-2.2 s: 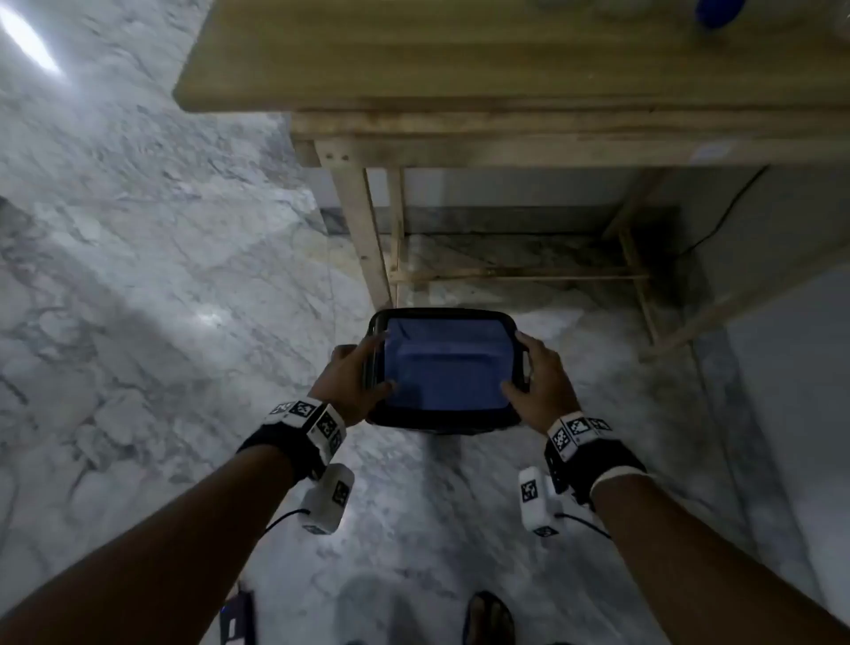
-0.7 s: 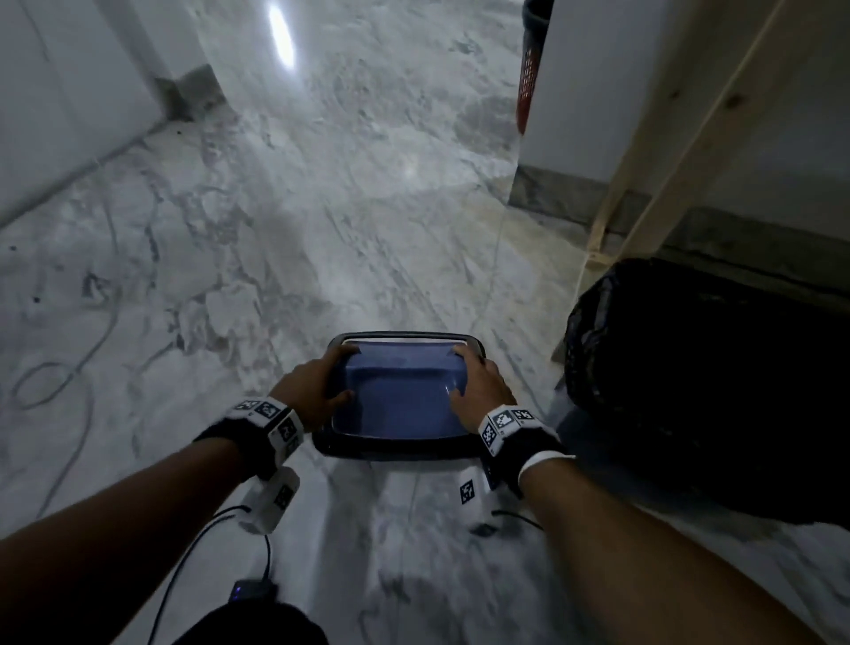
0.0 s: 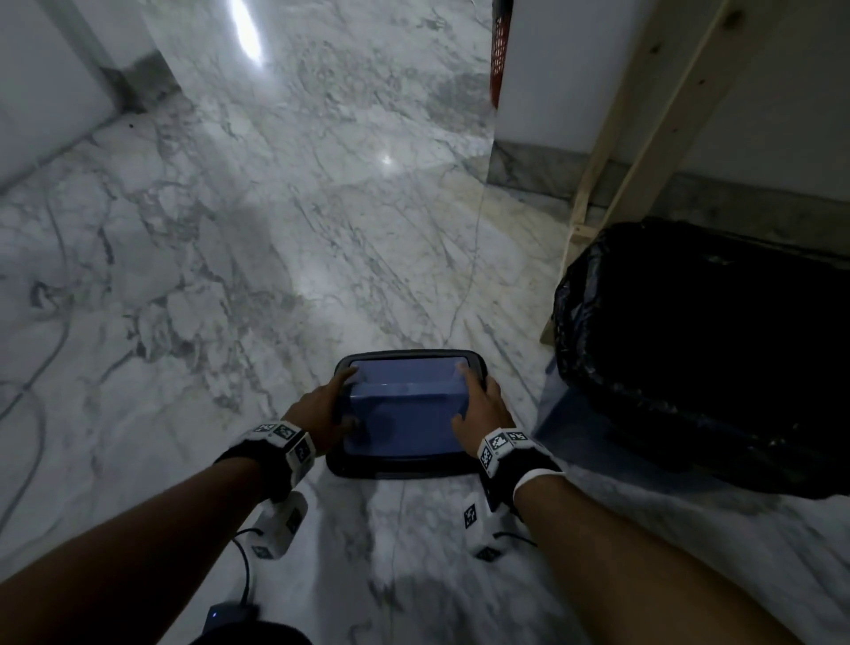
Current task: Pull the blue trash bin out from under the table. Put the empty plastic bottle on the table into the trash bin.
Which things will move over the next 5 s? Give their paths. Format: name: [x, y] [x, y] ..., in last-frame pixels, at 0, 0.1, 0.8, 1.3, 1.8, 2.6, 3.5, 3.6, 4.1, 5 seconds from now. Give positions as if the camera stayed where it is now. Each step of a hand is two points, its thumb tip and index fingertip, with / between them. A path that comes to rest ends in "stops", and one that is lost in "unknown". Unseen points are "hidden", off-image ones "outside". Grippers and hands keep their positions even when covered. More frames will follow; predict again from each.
blue bin lid with black rim: [408, 412] [405, 412] [416, 384] stops
left hand: [355, 422]/[351, 366] [351, 416]/[342, 362] outside unknown

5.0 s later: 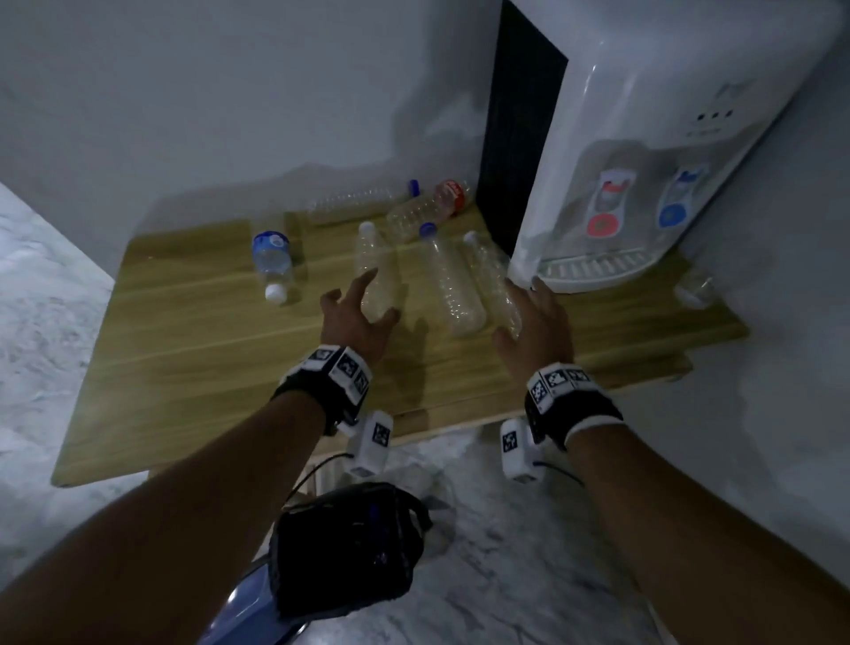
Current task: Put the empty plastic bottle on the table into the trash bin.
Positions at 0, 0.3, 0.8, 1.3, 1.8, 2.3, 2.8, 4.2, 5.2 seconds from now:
clear bottle with white cap: [377, 270] [372, 269] [290, 398] [258, 630] hidden hidden hidden hidden hidden
crinkled clear bottle with white cap: [494, 282] [495, 279] [435, 392] [359, 601] hidden hidden hidden hidden hidden
bottle with blue label: [271, 253] [271, 253] [271, 253] [271, 253] [271, 253] [271, 253] [271, 253] [150, 623] [260, 604]
ribbed clear bottle with blue cap: [453, 279] [453, 279] [453, 279] [453, 279] [453, 279] [453, 279] [453, 279] [274, 594] [341, 550]
left hand: [397, 311]/[374, 273] [389, 303]/[369, 267] [267, 504]/[256, 425] outside/[255, 628] [305, 593]/[289, 575] [231, 621]/[238, 598] [259, 326]/[255, 296] outside [291, 612]/[278, 579]
right hand: [500, 336]/[507, 287] [505, 321]/[513, 275] [469, 460]/[489, 399] [364, 622]/[378, 586] [322, 606]/[345, 576] [305, 599]/[324, 563] [390, 345]/[404, 314] outside/[281, 596] [342, 590]/[360, 554]

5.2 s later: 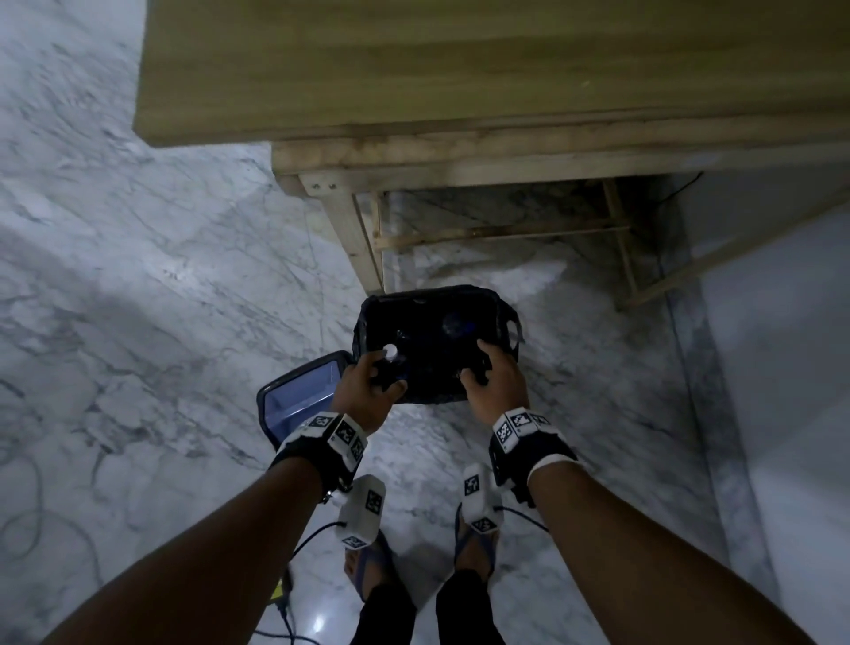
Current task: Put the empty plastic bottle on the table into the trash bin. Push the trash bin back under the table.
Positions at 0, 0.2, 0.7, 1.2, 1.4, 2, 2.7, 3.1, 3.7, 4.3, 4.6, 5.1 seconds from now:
blue bin lid with black rim: [304, 396] [304, 396] [304, 396] [304, 396] [304, 396] [304, 396] [304, 396] [304, 396] [304, 396] [304, 396] [304, 396] [311, 420]
slim clear bottle with blue cap: outside outside outside outside outside outside [473, 6] [382, 347] [422, 350] [419, 343] stops
clear bottle with red label: outside outside outside outside outside outside [702, 2] [563, 364] [470, 362] stops
left hand: [404, 383]/[383, 353] [412, 354]/[398, 321] outside outside outside outside outside [354, 420]/[368, 327] [422, 361]/[402, 332] [359, 381]/[352, 361] [282, 430]/[273, 414] [287, 432]/[265, 406]
right hand: [463, 369]/[478, 341] [476, 351]/[487, 316] outside outside outside outside [735, 38]/outside [587, 439]/[600, 361] [452, 380]/[478, 342] [418, 414]/[417, 398] [340, 440]/[338, 423] [332, 410]/[328, 379]

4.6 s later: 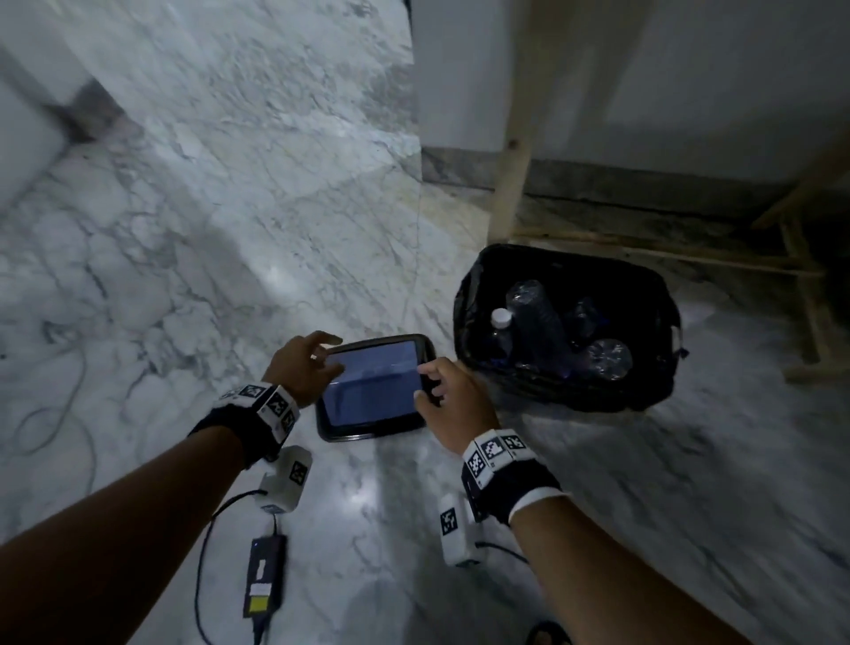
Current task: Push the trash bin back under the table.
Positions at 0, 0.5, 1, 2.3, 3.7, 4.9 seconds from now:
blue bin lid with black rim: [376, 387] [370, 394] [334, 374] [593, 328] [578, 318] [577, 319]
left hand: [346, 367]/[341, 346] [338, 399]/[325, 362] [291, 378]/[281, 342] [533, 315]/[526, 254] [496, 299]/[495, 263] [505, 283]/[510, 250]
right hand: [418, 393]/[419, 373] [397, 388]/[403, 351] [371, 364]/[375, 332] [664, 323]/[708, 276] [647, 348]/[699, 290] [659, 324]/[691, 269]

